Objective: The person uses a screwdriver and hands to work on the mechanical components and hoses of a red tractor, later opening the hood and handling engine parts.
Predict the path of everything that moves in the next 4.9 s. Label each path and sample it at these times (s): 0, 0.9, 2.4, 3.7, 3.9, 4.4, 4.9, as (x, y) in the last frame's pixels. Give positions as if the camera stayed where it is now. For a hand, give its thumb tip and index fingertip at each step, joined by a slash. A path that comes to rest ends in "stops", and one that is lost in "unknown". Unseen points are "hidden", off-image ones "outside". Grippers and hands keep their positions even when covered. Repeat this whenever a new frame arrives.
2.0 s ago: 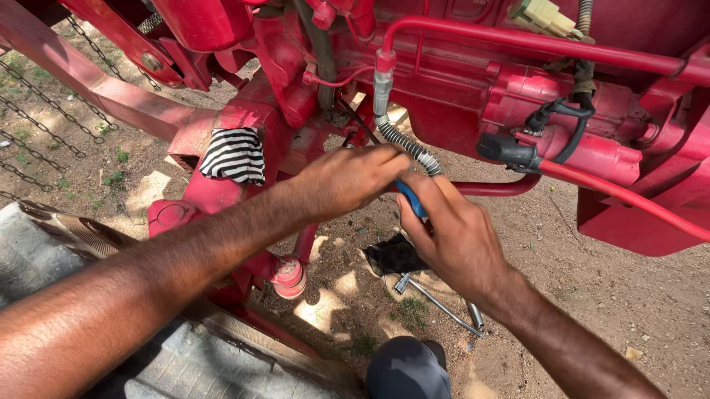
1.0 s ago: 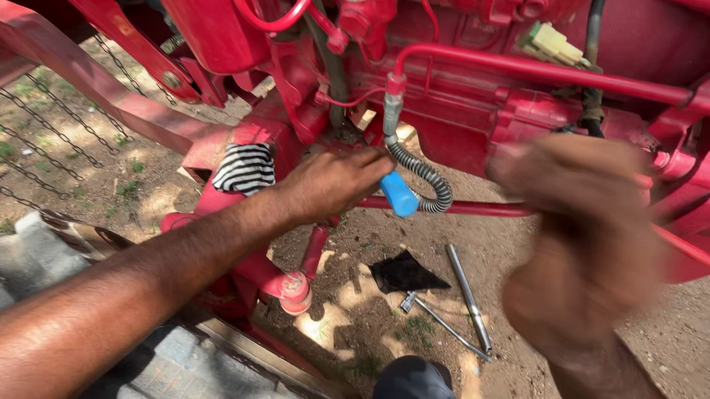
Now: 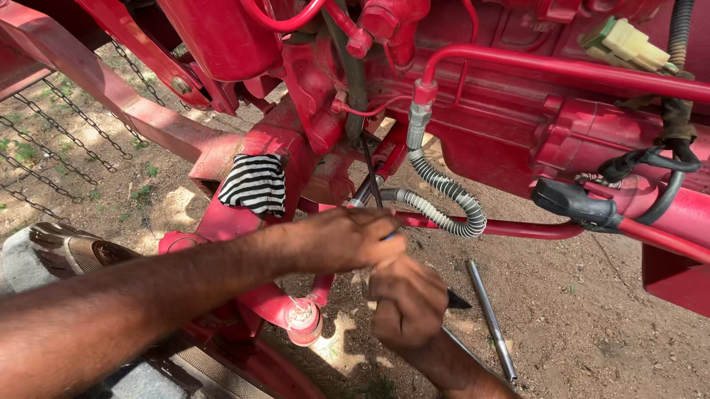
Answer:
blue-handled screwdriver: (379, 206) (376, 208) (373, 199) (481, 240) stops
left hand: (377, 250)/(387, 239) (364, 257)/(379, 248) (364, 254)/(373, 249) (361, 181)/(359, 169) (348, 150)/(342, 143) (366, 108)/(353, 99) (372, 109)/(357, 90)
right hand: (386, 289)/(376, 296) (359, 306)/(357, 314) (347, 302)/(349, 310) (440, 197)/(431, 191) (402, 148)/(399, 143) (387, 137)/(393, 130) (387, 109)/(376, 98)

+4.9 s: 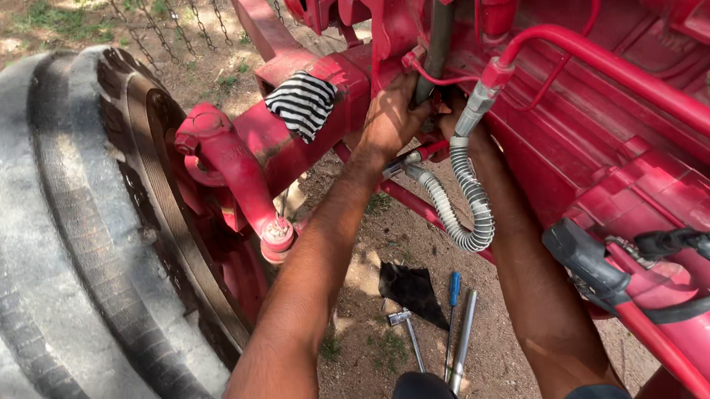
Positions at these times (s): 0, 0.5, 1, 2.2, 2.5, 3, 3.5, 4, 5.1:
dark grey rubber hose: (436, 53) (449, 40) (462, 41) (459, 32) (456, 33) (459, 32) (456, 31) (458, 41) (457, 38)
left hand: (429, 105)/(424, 79) (439, 100)/(433, 78) (459, 99)/(445, 88) (449, 80)/(435, 75) (447, 87)/(432, 72) (448, 95)/(432, 71) (443, 90)/(432, 67) (460, 86)/(444, 78) (461, 85)/(447, 79)
right hand: (444, 115)/(439, 98) (446, 112)/(444, 78) (450, 112)/(441, 93) (440, 114)/(436, 100) (436, 109)/(433, 98) (443, 110)/(441, 101) (441, 103)/(437, 94) (440, 107)/(433, 85) (436, 107)/(434, 102)

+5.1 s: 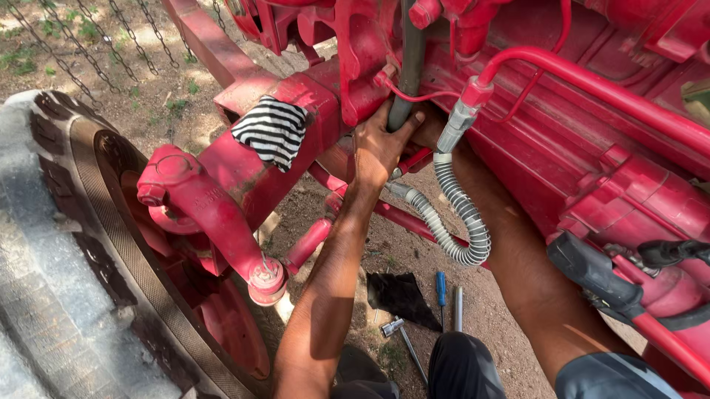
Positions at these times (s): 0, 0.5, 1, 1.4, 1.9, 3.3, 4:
dark grey rubber hose: (410, 73) (413, 67) (414, 62) (409, 75) (407, 69) (404, 66) (423, 81)
left hand: (420, 116)/(406, 108) (412, 108)/(402, 102) (412, 104)/(401, 108) (407, 122)/(400, 109) (409, 120)/(402, 111) (415, 124)/(403, 118) (438, 127)/(432, 138)
right hand: (401, 130)/(398, 125) (397, 130)/(398, 132) (396, 133)/(397, 126) (391, 125)/(392, 119) (410, 138)/(411, 131) (407, 135)/(407, 128) (407, 126)/(408, 118)

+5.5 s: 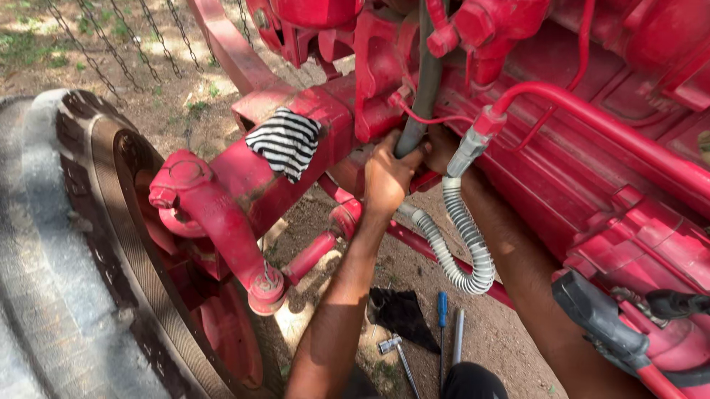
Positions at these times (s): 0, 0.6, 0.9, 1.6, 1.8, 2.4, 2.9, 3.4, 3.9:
dark grey rubber hose: (426, 94) (420, 94) (429, 87) (429, 87) (429, 87) (424, 84) (433, 84) (424, 76) (423, 85)
left hand: (424, 146)/(412, 149) (404, 147)/(346, 96) (404, 155)/(362, 94) (413, 144)/(357, 99) (419, 138)/(359, 105) (420, 126)/(397, 105) (428, 119)/(411, 103) (420, 121)/(406, 108) (423, 125)/(405, 104)

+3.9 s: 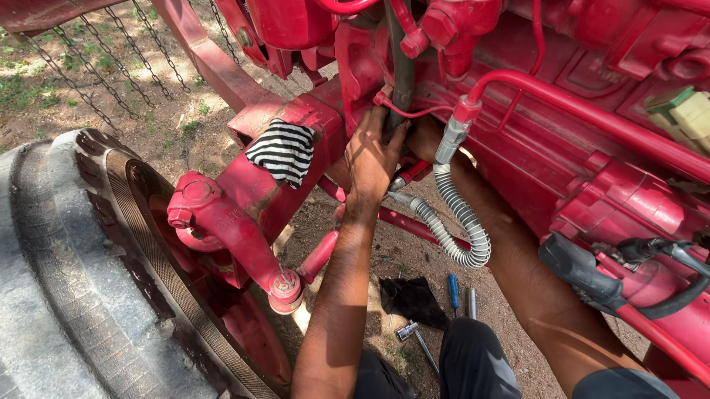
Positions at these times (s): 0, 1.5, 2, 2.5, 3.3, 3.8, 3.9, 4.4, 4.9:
black and white striped cloth: (282, 151) (353, 198) (423, 138) (380, 148) (392, 145) (398, 151) (401, 151) (407, 157) (408, 163)
left hand: (406, 123)/(387, 104) (325, 165)/(339, 147) (341, 166)/(345, 153) (343, 168)/(351, 159) (343, 169)/(350, 159) (384, 149)/(381, 143) (388, 152)/(383, 144) (391, 133)/(381, 138) (395, 134)/(388, 112)
right hand: (404, 130)/(396, 124) (345, 216)/(349, 192) (427, 151)/(435, 137) (381, 150)/(376, 144) (400, 144)/(396, 129) (398, 144)/(394, 130) (400, 150)/(395, 134) (425, 141)/(438, 122) (411, 134)/(409, 129)

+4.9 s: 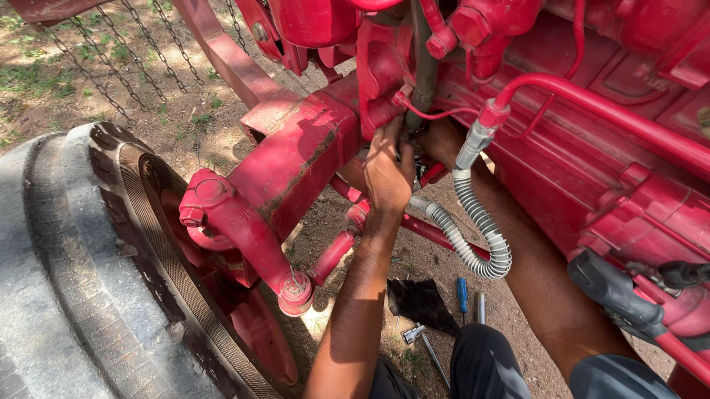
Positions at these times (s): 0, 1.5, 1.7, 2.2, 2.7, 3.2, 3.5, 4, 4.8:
black and white striped cloth: (416, 168) (403, 190) (393, 193) (392, 192) (406, 164) (397, 173) (399, 158) (392, 166) (382, 158)
dark grey rubber hose: (425, 83) (422, 95) (417, 94) (405, 90) (403, 87) (401, 83) (400, 74) (398, 69) (413, 70)
left hand: (405, 141)/(398, 119) (416, 145)/(404, 126) (408, 139)/(396, 118) (403, 138)/(390, 128) (405, 143)/(399, 131) (403, 133)/(394, 124) (404, 119)/(393, 125) (402, 109)/(389, 107) (398, 119)/(376, 101)
right hand: (418, 139)/(417, 134) (417, 135)/(416, 130) (418, 137)/(417, 131) (433, 160)/(431, 150) (422, 149)/(421, 137) (419, 135)/(418, 122) (416, 140)/(414, 125) (409, 131)/(407, 115) (400, 132)/(395, 110)

